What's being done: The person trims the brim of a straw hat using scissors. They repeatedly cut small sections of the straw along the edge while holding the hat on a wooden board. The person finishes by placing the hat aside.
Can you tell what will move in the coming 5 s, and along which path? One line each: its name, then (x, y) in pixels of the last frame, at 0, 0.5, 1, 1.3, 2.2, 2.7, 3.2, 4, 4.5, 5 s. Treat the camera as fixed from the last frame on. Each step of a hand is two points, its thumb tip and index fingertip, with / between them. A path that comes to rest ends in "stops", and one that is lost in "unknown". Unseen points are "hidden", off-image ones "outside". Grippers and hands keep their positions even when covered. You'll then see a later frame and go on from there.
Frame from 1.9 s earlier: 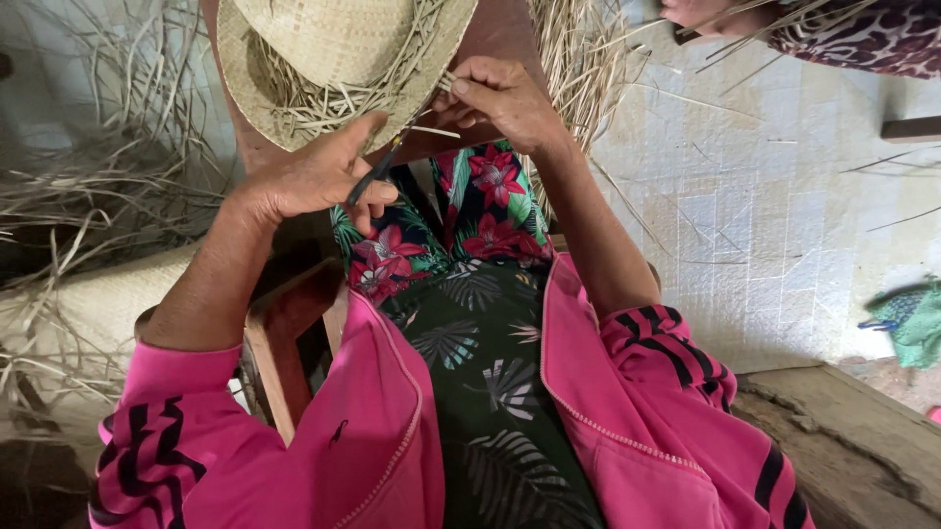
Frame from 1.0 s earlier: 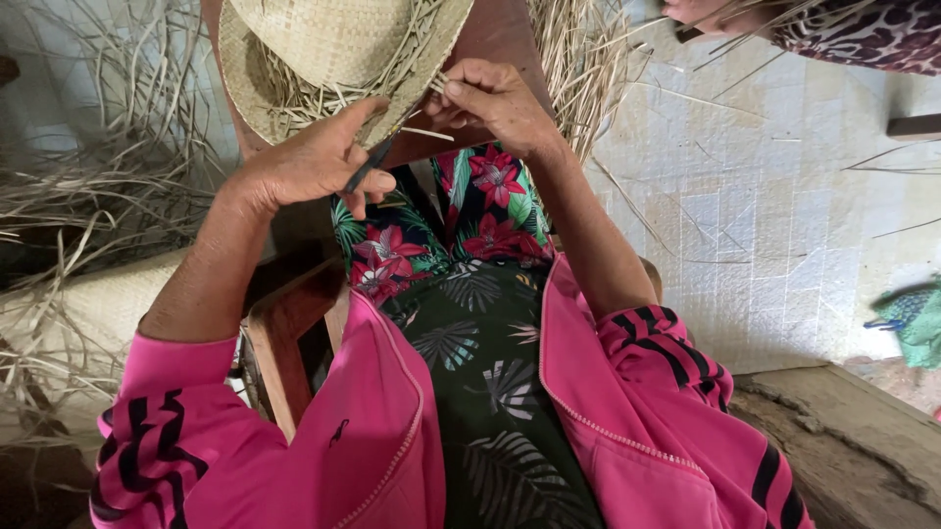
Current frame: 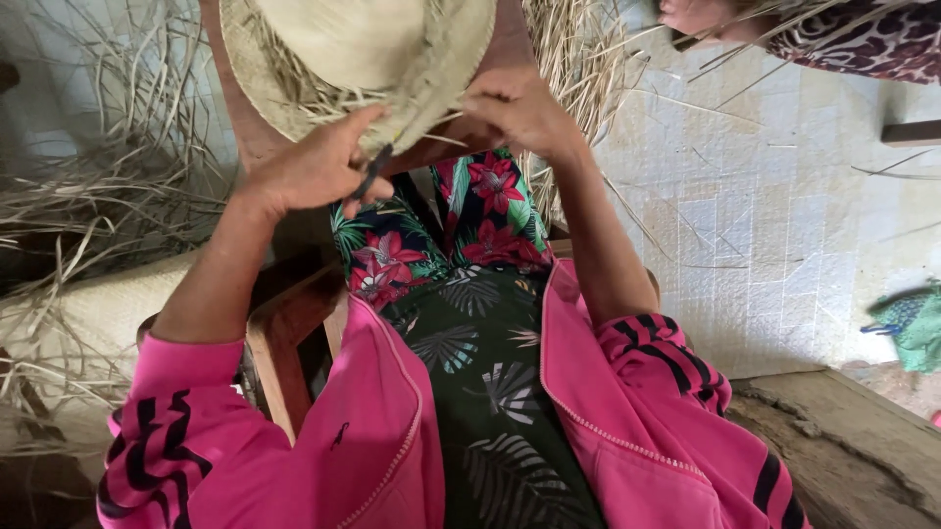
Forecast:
woven straw hat: (357, 47) (355, 56) (341, 65) (340, 67) (332, 65) (334, 61) (336, 54) (341, 51) (340, 63) (343, 68)
black-handled scissors: (382, 154) (403, 155) (372, 121) (388, 122) (373, 108) (379, 170) (379, 161) (390, 151) (392, 158) (396, 162)
left hand: (388, 191)/(390, 113) (416, 150)/(390, 124) (412, 141)/(369, 114) (420, 142)/(383, 117) (417, 140)/(376, 106) (381, 218)/(376, 131) (391, 196)/(384, 115) (399, 181)/(404, 118) (393, 202)/(398, 145) (392, 160)/(378, 136)
right hand: (462, 101)/(472, 121) (497, 29)/outside (444, 80)/(467, 97) (456, 115)/(460, 120) (450, 105)/(447, 112) (444, 93)/(435, 109) (439, 96)/(429, 112) (439, 98)/(434, 115) (457, 93)/(462, 115) (488, 13)/outside

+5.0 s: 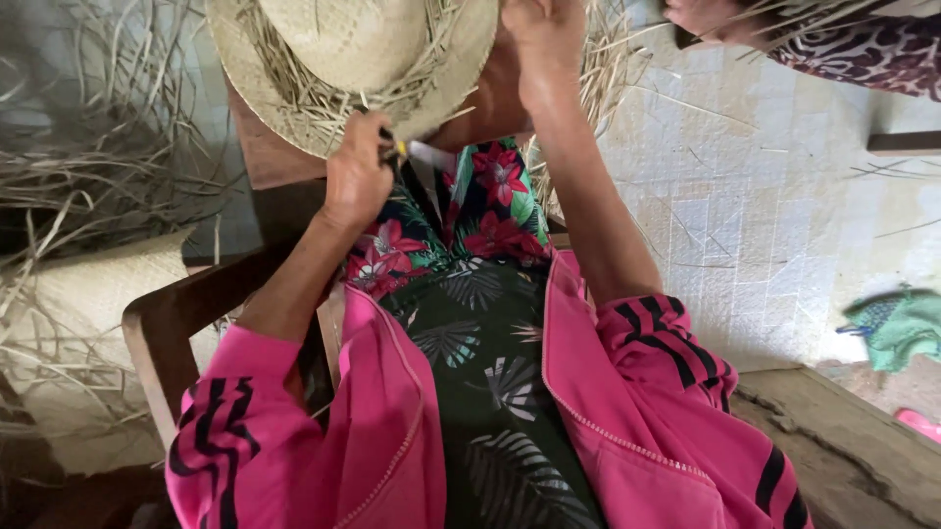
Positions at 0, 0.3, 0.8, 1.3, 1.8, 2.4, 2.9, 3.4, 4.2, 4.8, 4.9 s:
woven straw hat: (351, 47) (347, 42) (354, 46) (342, 45) (345, 37) (356, 27) (354, 28) (356, 25) (354, 34) (343, 44) (343, 42)
black-handled scissors: (403, 148) (359, 93) (402, 110) (404, 86) (395, 156) (387, 143) (389, 147) (388, 138) (387, 150) (374, 123) (356, 102)
left hand: (398, 146)/(386, 120) (404, 119)/(365, 92) (422, 127)/(397, 100) (424, 135)/(400, 97) (400, 208)/(382, 114) (402, 182)/(392, 91) (396, 197)/(379, 94) (398, 174)/(384, 73) (389, 188)/(390, 106) (393, 126)/(368, 102) (395, 123)/(357, 94)
right hand: outside (452, 48)/(460, 55) (453, 96)/(458, 111) (463, 99)/(461, 103) (457, 82)/(449, 92) (457, 80)/(449, 90) (456, 80)/(447, 91) (450, 84)/(442, 97) (462, 74)/(457, 88) (504, 16)/(509, 19) (477, 19)/(490, 29)

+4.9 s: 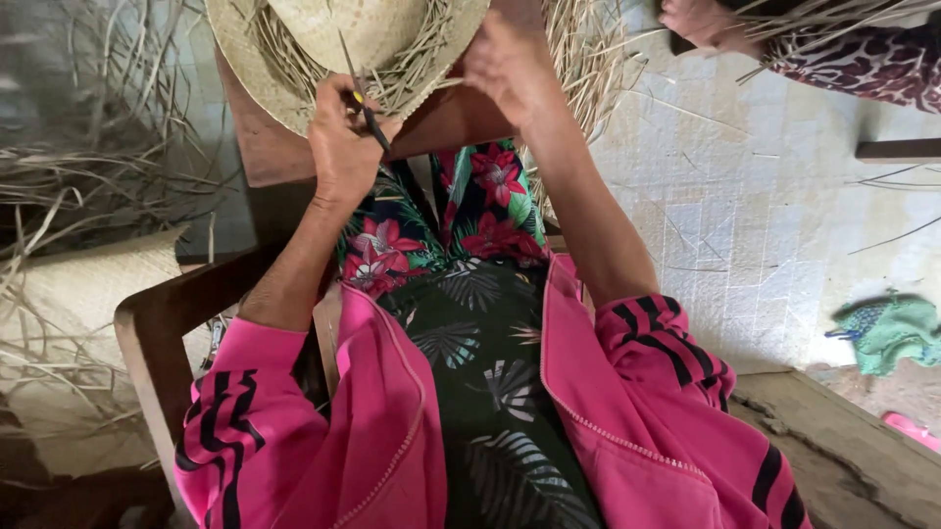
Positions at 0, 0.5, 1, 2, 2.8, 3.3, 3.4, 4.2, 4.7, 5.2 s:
woven straw hat: (347, 38) (345, 45) (342, 33) (366, 12) (367, 25) (381, 78) stops
black-handled scissors: (359, 98) (394, 104) (366, 156) (380, 130) (401, 145) (408, 147) (426, 167) (324, 279) hidden hidden
left hand: (397, 120)/(360, 90) (410, 123)/(384, 96) (383, 195)/(369, 94) (389, 169)/(389, 86) (388, 172)/(403, 90) (426, 196)/(383, 127) (434, 201)/(402, 140) (347, 304)/(330, 290) (339, 322)/(327, 317) (348, 352)/(332, 351)
right hand: (482, 18)/(494, 29) (441, 90)/(452, 109) (456, 83)/(456, 98) (458, 87)/(459, 100) (470, 102)/(468, 109) (471, 77)/(469, 98) (433, 136)/(436, 142) (393, 206)/(386, 192) (422, 134)/(410, 135) (501, 66)/(492, 47)

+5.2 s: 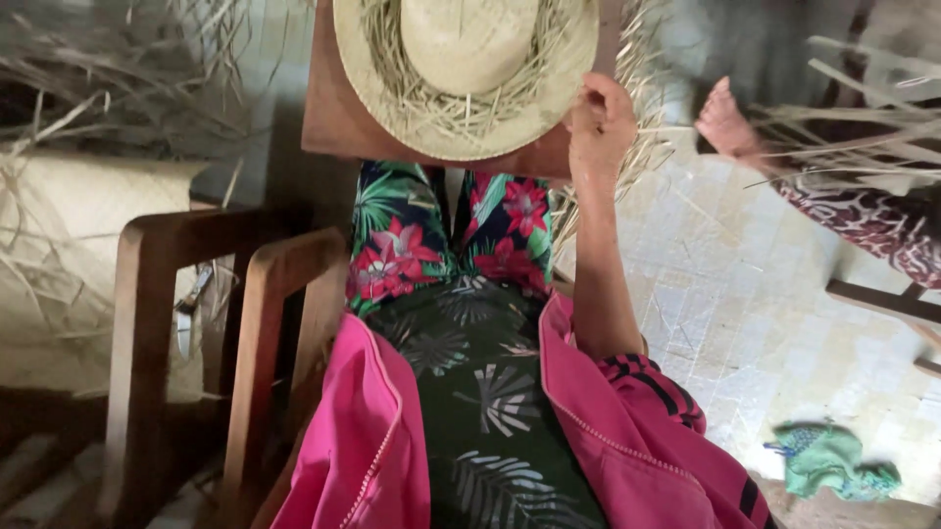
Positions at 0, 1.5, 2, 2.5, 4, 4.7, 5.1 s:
woven straw hat: (466, 44) (436, 27) hidden hidden (679, 268) stops
bundle of dried straw strips: (635, 96) (635, 96) (635, 96) (635, 96) (603, 163) (584, 191) (586, 203)
left hand: (331, 322)/(315, 317) (371, 97)/(342, 52) (485, 71)/(456, 20) (471, 60)/(474, 11) (544, 152)/(533, 120) (553, 118)/(535, 95) (562, 114)/(543, 94)
right hand: (582, 98)/(581, 79) (382, 92)/outside unknown

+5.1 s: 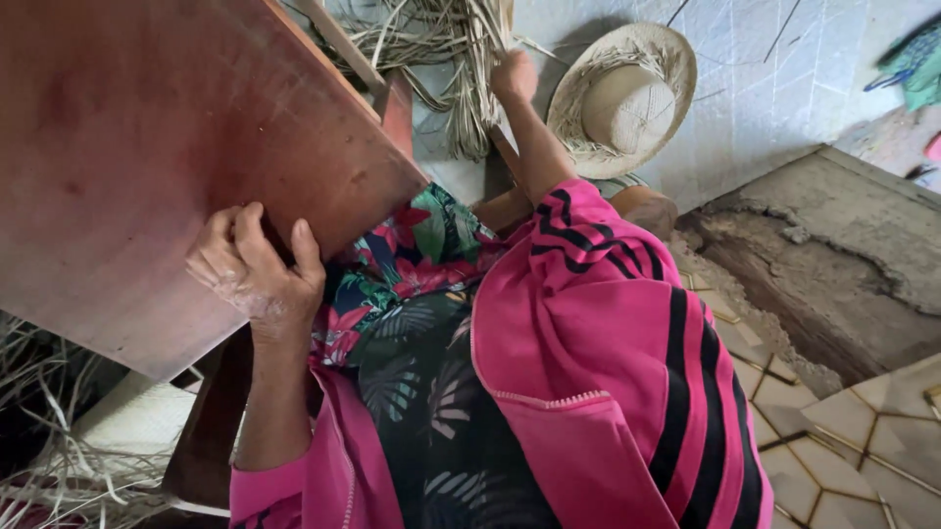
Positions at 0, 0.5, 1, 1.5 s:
bundle of dried straw strips: (478, 51) (470, 33) outside (400, 32)
left hand: (300, 222)/(258, 207) (299, 214)/(255, 197) (308, 213)/(264, 192) (332, 249)/(289, 227)
right hand: (503, 71)/(503, 70) (479, 78)/(488, 81) outside (459, 55)/(476, 55)

